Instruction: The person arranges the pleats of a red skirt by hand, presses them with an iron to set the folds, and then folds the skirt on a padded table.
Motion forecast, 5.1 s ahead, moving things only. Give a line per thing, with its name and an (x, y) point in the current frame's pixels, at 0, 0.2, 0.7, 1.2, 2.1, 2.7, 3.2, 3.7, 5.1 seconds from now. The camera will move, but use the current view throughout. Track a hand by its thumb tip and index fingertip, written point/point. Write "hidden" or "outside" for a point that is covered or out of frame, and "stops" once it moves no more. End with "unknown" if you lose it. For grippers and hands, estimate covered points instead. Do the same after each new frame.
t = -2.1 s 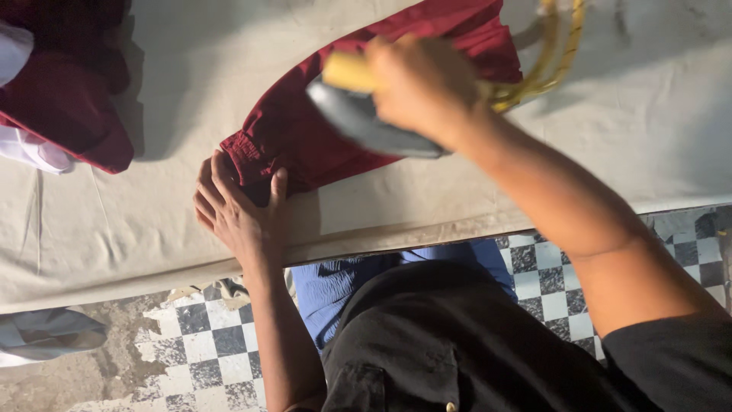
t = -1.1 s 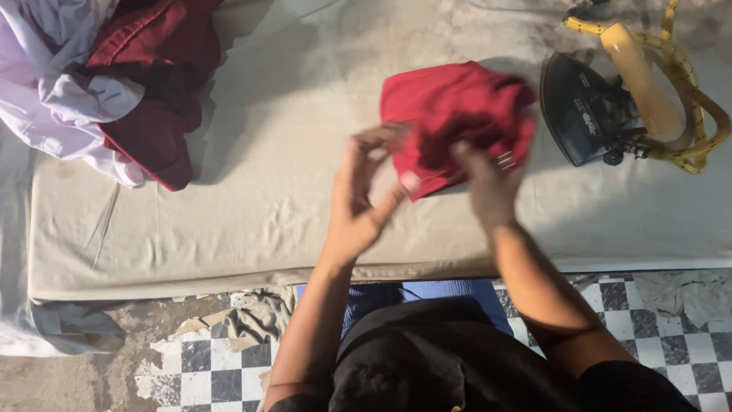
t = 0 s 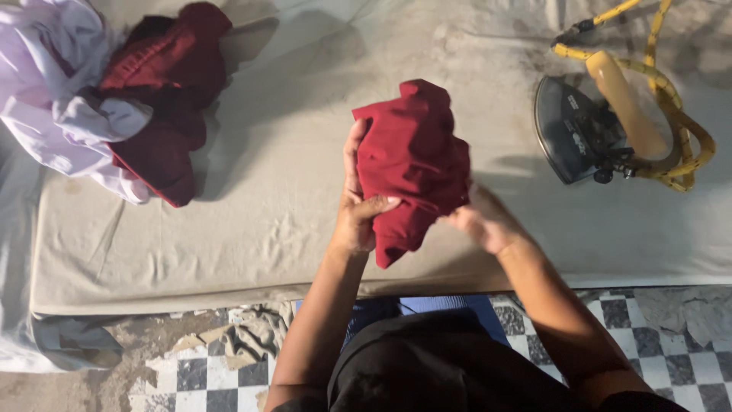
red pleated skirt: (409, 166) (415, 135) (520, 37) (387, 187) (445, 210) (448, 165) (428, 142) (604, 35) (357, 184)
left hand: (400, 208)/(365, 122) (372, 186)/(348, 126) outside outside (470, 111)/(457, 117) (394, 123)/(370, 76) (357, 201)/(342, 184) outside (247, 273)/(216, 250)
right hand: (465, 194)/(446, 171) (526, 102)/(508, 85) outside (551, 94)/outside (484, 103)/(514, 102) (593, 95)/(627, 59) (562, 195)/(560, 170) outside (564, 120)/(590, 98)

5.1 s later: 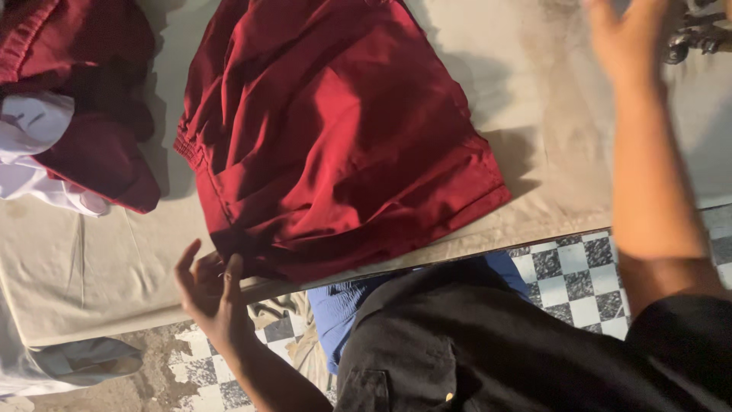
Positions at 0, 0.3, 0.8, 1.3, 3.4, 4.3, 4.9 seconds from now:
red pleated skirt: (337, 137) (334, 148) (362, 143) (363, 144) (365, 130) (366, 130) (361, 123)
left hand: (238, 258)/(198, 240) (247, 240)/(227, 222) (258, 243)/(242, 222) (251, 253)/(240, 230) (269, 183)/(256, 175) (280, 187)/(266, 179) (272, 186)/(264, 182)
right hand: (573, 18)/outside (451, 123)/(464, 110) (494, 114)/(489, 77) (492, 106)/(487, 98) outside outside (459, 37)/(455, 12)

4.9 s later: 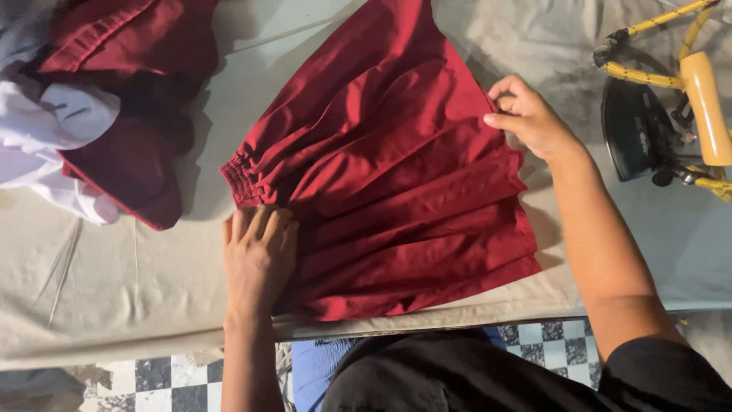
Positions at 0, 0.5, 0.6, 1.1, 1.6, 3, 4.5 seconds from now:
left hand: (293, 222)/(287, 217) (272, 213)/(260, 211) (270, 211)/(255, 212) (260, 186)/(258, 160) (276, 193)/(271, 174) (257, 181)/(249, 162) (236, 165)/(229, 156)
right hand: (484, 122)/(484, 100) (470, 119)/(469, 114) (467, 123)/(469, 119) (437, 104)/(453, 96) (464, 116)/(460, 90) (444, 93)/(450, 79) (456, 53)/(446, 56)

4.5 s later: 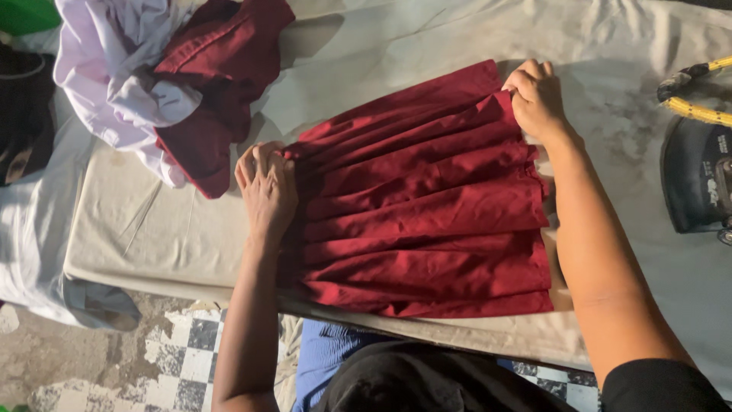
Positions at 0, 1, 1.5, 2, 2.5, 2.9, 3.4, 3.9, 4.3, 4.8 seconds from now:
red pleated skirt: (417, 204) (417, 191) (416, 194) (416, 196) (414, 199) (416, 201) (412, 202) (408, 203) (408, 205) (400, 198)
left hand: (289, 162)/(286, 155) (344, 224)/(341, 189) (323, 228)/(322, 209) (322, 227)/(318, 223) (316, 229)/(297, 219) (328, 253)/(325, 241) (327, 256)/(318, 246) (314, 245)/(295, 247) (344, 274)/(333, 261) (326, 259)/(315, 254)
right hand: (514, 82)/(503, 84) (503, 179)/(491, 149) (540, 199)/(544, 172) (527, 186)/(529, 177) (536, 187)/(557, 170) (524, 220)/(546, 209) (529, 216)/(526, 194) (532, 192)/(548, 173) (529, 243)/(517, 215) (526, 191)/(541, 189)

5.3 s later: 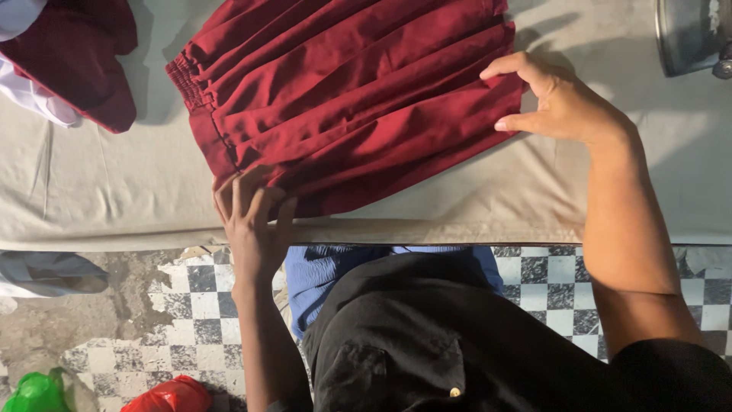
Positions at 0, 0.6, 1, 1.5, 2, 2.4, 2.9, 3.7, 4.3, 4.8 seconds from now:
red pleated skirt: (349, 97) (349, 95) (350, 95) (354, 94) (355, 96) (354, 94) (356, 91) (356, 90) (357, 89) (348, 81)
left hand: (292, 198)/(280, 194) (288, 188)/(277, 190) (286, 185)/(275, 189) (287, 186)/(272, 192) (290, 195)/(265, 201) (301, 182)/(287, 189) (314, 185)/(300, 177) (301, 172)/(296, 166) (298, 168)/(286, 171) (395, 153)/(379, 103)
right hand: (497, 126)/(489, 76) (489, 102)/(494, 74) (501, 96)/(485, 78) (503, 94)/(505, 83) (504, 105)/(516, 80) (502, 99)/(503, 68) (513, 93)/(506, 88) (492, 122)/(479, 87) (490, 90)/(496, 76) (452, 85)/(451, 52)

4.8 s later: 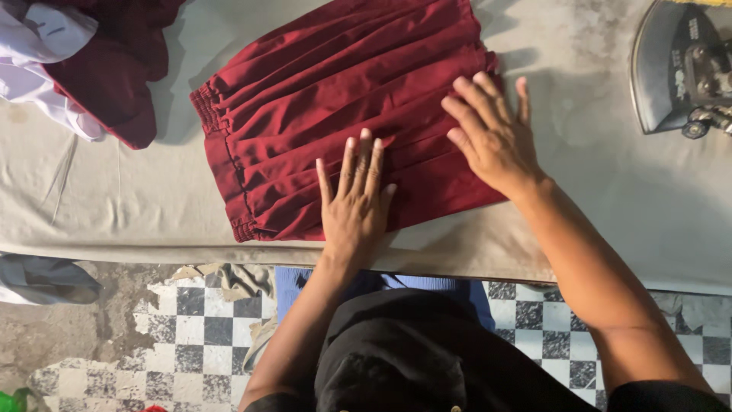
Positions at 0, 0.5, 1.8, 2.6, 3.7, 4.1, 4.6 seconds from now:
red pleated skirt: (355, 120) (352, 119) (352, 119) (352, 119) (352, 119) (352, 119) (362, 94)
iron with yellow handle: (689, 66) hidden (391, 76) (601, 57) (581, 1) (650, 37) (650, 37)
left hand: (394, 188)/(382, 142) (396, 174)/(385, 131) (280, 175)/(256, 140) (278, 163)/(259, 143) (270, 170)/(259, 156) (284, 231)/(278, 208) (271, 207)/(268, 190)

